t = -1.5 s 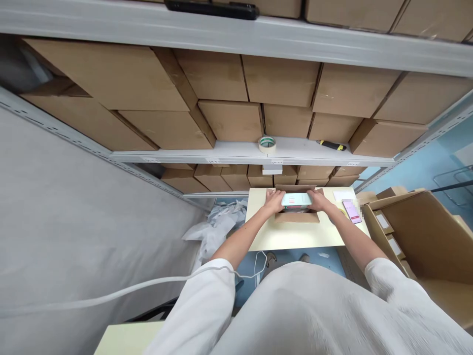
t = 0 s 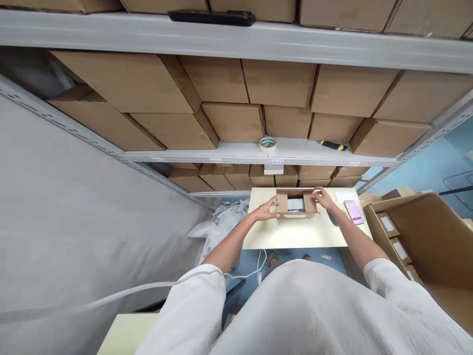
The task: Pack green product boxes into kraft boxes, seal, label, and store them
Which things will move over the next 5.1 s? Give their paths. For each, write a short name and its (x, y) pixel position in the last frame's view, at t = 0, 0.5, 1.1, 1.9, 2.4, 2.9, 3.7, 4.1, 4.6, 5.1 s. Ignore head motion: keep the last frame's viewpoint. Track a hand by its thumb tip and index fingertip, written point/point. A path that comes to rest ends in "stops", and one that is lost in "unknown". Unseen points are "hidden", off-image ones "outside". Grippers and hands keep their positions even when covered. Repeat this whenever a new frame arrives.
orange and blue tape dispenser: (333, 217) (333, 217) (335, 211) (334, 205) (305, 192) stops
left hand: (278, 215)/(279, 196) (283, 208)/(289, 202) (290, 211)/(292, 201) (290, 211)/(292, 201) (285, 211)/(291, 202) (283, 212)/(288, 202) (291, 193)/(288, 191) (296, 195)/(290, 190) (287, 197)/(280, 189) (270, 196)/(261, 190)
right hand: (313, 192)/(313, 189) (313, 203)/(311, 196) (334, 216)/(336, 216) (337, 210)/(336, 207) (313, 195)/(310, 193) (309, 194)/(309, 193) (314, 202)/(315, 194) stops

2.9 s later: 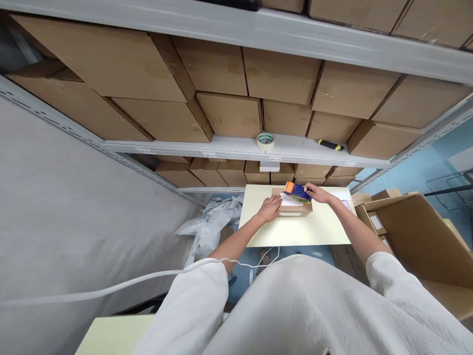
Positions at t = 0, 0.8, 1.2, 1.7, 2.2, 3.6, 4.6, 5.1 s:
orange and blue tape dispenser: (298, 191) (302, 194) (303, 193) (299, 195) (299, 193) (293, 193) (319, 195) (333, 198)
left hand: (278, 210)/(284, 201) (288, 192)/(284, 190) (292, 194)/(286, 189) (284, 195)/(276, 187) (266, 195)/(257, 188) (271, 200)/(271, 195) (278, 207)/(281, 190) (277, 207)/(281, 190)
right hand: (306, 194)/(306, 192) (310, 201)/(312, 193) (311, 202)/(312, 194) (309, 203)/(309, 195) (309, 200)/(309, 192) (304, 199)/(300, 188) (332, 200)/(328, 196) (344, 202)/(340, 199)

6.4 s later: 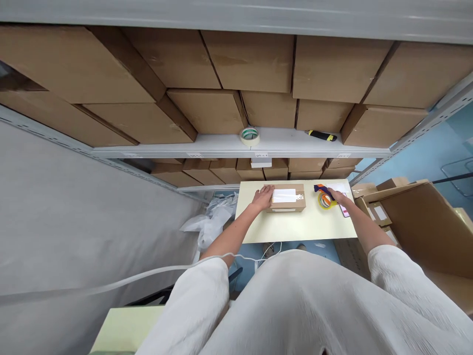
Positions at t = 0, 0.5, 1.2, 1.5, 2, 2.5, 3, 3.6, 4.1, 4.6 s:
orange and blue tape dispenser: hidden (324, 194) (288, 138) stops
left hand: (270, 204)/(276, 186) (270, 204)/(275, 187) (270, 205)/(275, 188) (271, 206)/(275, 190) (270, 206)/(274, 191) (270, 208)/(278, 195) (316, 200)/(320, 192) (332, 196)/(333, 191) (327, 199)/(327, 195) (326, 197)/(325, 194)

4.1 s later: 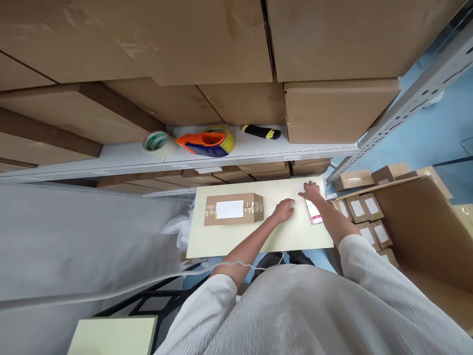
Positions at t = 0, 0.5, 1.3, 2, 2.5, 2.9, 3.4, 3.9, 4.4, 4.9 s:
white adhesive label: (299, 187) (300, 188) (303, 183) (303, 183) (303, 184) (304, 186) (302, 186) (301, 187) (296, 187) (289, 187)
left hand: (292, 208)/(295, 202) (291, 207)/(293, 201) (301, 192)/(301, 188) (302, 192)/(300, 185) (301, 192)/(301, 186) (300, 193)/(299, 188) (304, 193)/(301, 186) (298, 192)/(298, 187) (286, 191)/(288, 190) (281, 193)/(281, 189)
right hand: (298, 193)/(304, 188) (305, 188)/(306, 188) (307, 190)/(308, 191) (307, 191)/(308, 191) (307, 192)/(309, 191) (310, 191)/(313, 190) (303, 189)/(304, 184) (305, 189)/(302, 185) (319, 188)/(313, 186) (325, 190)/(319, 185)

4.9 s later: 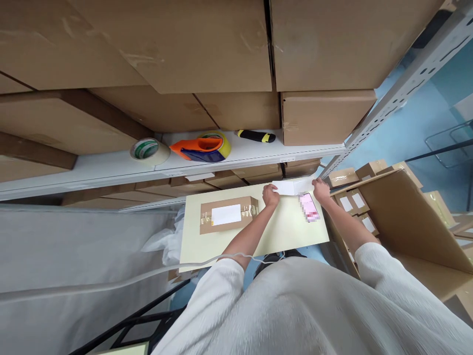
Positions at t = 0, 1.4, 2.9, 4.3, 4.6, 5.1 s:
white adhesive label: (284, 187) (267, 195) (227, 216) (226, 217) (226, 217) (230, 217)
white label backing sheet: (305, 184) (296, 190) stops
right hand: (316, 188)/(311, 184) (277, 199)/(276, 198) (241, 217)/(241, 202) (225, 235)/(234, 211) (227, 234)/(239, 209) (239, 234)/(238, 201)

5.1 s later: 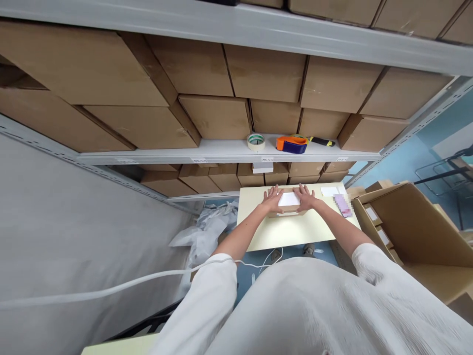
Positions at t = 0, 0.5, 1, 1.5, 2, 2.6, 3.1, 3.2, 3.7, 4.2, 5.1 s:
small kraft shipping box: (288, 201) (294, 206) (333, 214) (411, 221) (409, 229) (384, 217) (358, 211) (359, 211) stops
white adhesive label: (288, 199) (295, 204) (334, 213) (409, 221) (410, 230) (384, 218) (358, 211) stops
left hand: (283, 214)/(284, 190) (287, 220)/(293, 195) (323, 223)/(337, 201) (390, 221)/(406, 212) (387, 222)/(400, 223) (372, 220)/(376, 218) (358, 217)/(359, 215) (359, 217)/(360, 216) (376, 217)/(376, 216) (392, 225)/(392, 221) (338, 244)/(336, 232)
right hand: (295, 213)/(293, 189) (299, 222)/(298, 195) (339, 233)/(339, 204) (405, 241)/(420, 220) (406, 247)/(418, 233) (380, 229)/(389, 222) (356, 222)/(360, 218) (358, 222)/(361, 218) (378, 228)/(377, 225) (400, 234)/(395, 229) (349, 233)/(342, 229)

